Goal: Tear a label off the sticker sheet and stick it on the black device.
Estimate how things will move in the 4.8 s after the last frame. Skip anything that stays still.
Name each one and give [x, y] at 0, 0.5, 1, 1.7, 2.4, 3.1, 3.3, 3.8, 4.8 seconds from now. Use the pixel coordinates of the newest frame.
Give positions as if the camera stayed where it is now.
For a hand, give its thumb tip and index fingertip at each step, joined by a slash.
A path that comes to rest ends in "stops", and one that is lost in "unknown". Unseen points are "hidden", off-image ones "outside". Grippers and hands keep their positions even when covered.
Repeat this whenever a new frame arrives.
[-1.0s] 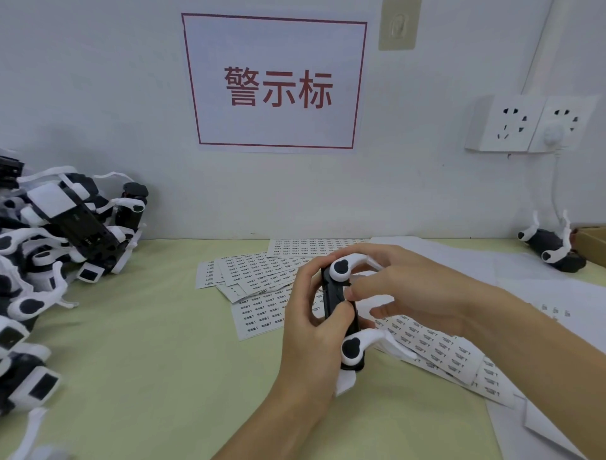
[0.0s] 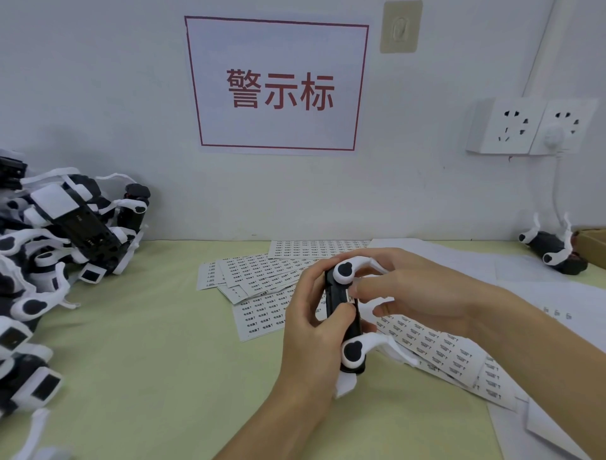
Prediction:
black robot dog toy with white legs: [345, 321] [344, 319] [344, 319] [347, 321] [348, 320] [367, 286] [383, 287] [398, 296] [402, 303]
left hand: [354, 308]/[353, 261] [355, 308]/[351, 262] [355, 308]/[351, 264] [354, 311]/[357, 266] [358, 302]/[358, 262] [344, 275]/[356, 286] [357, 295]/[358, 280] [339, 309]/[352, 284] [355, 308]/[366, 278]
right hand: [349, 294]/[322, 279] [350, 289]/[325, 280] [346, 291]/[331, 284] [350, 302]/[334, 291] [345, 277]/[330, 282] [385, 235]/[362, 236] [422, 259]/[401, 254] [472, 315]/[445, 276] [471, 286]/[439, 280]

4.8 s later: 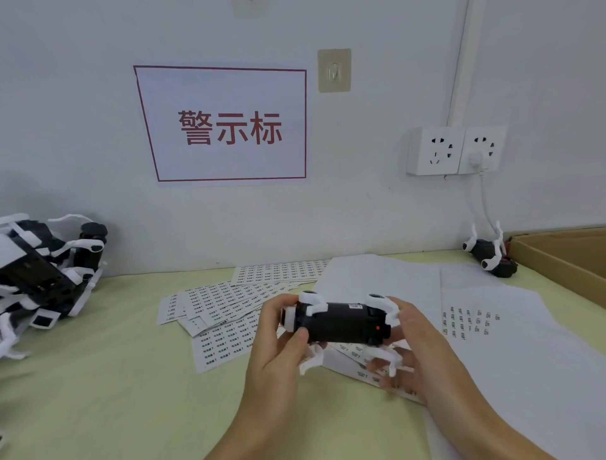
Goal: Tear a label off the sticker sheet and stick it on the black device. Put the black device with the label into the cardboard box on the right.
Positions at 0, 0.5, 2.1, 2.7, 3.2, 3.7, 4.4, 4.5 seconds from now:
black robot dog toy with white legs: [341, 322] [356, 316] [372, 323] [478, 272] outside outside outside outside
left hand: [303, 331]/[308, 302] [315, 336]/[322, 322] [310, 323]/[316, 289] unknown
right hand: [396, 302]/[371, 299] [369, 333]/[386, 289] [397, 314]/[384, 325] [503, 271]/[487, 278] outside outside outside outside

